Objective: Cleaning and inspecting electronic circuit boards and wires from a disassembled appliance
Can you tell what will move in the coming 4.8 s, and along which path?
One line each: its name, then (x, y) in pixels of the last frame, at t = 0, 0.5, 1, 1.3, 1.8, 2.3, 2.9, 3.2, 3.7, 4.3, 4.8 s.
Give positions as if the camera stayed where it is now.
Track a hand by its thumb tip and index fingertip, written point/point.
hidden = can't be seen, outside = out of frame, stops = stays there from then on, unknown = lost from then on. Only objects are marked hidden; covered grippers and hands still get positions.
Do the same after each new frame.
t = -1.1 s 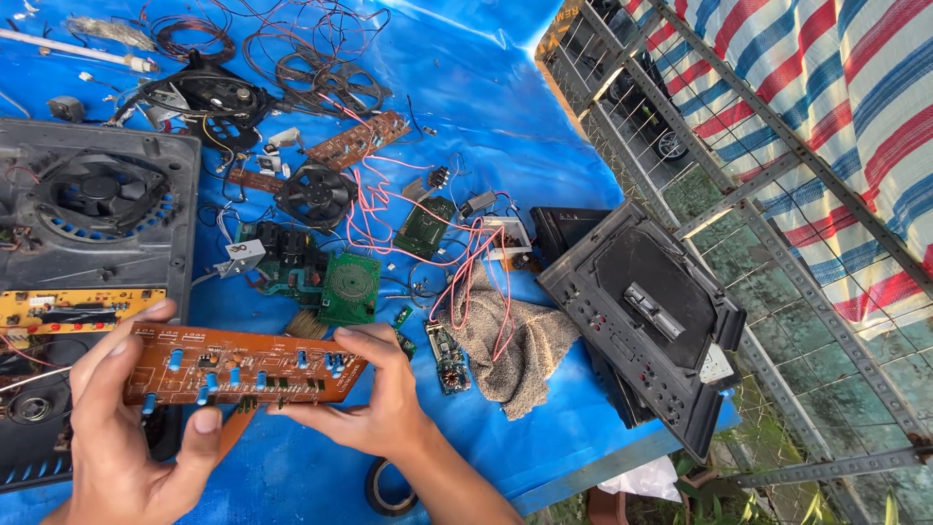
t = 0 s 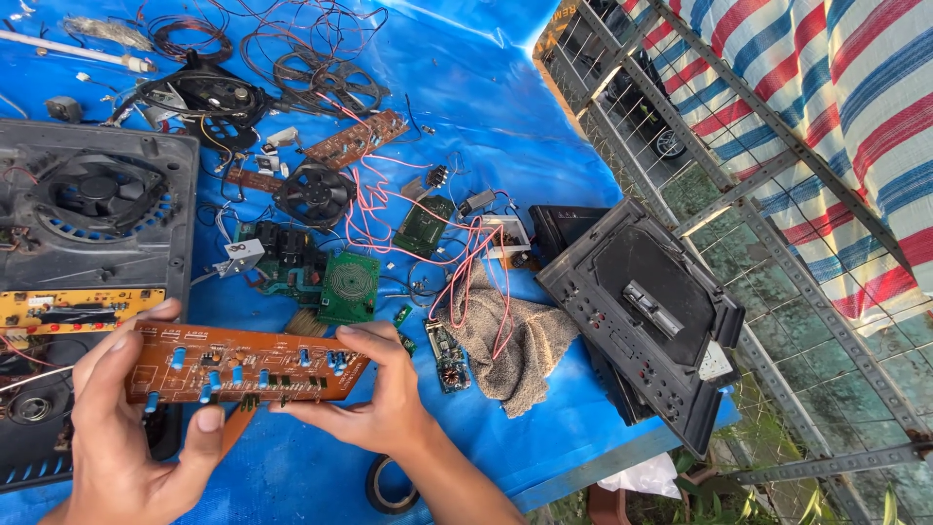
brown circuit board with blue capacitors: (245, 366) (245, 364) (246, 363) (246, 362) (245, 363) (244, 362) (281, 349) (282, 340) (281, 343) (276, 345) (273, 347)
left hand: (217, 405)/(134, 330) (220, 403)/(136, 326) (222, 402)/(138, 327) (217, 402)/(137, 324) (219, 400)/(141, 320) (216, 400)/(139, 320) (246, 404)/(173, 308) (243, 393)/(180, 304) stops
right hand: (289, 402)/(351, 331) (290, 400)/(350, 331) (289, 400)/(352, 331) (286, 402)/(346, 329) (285, 401)/(344, 330) (282, 402)/(343, 332) (304, 393)/(371, 314) (307, 388)/(371, 308) (306, 390)/(372, 312) (299, 391)/(364, 315) (297, 390)/(358, 313)

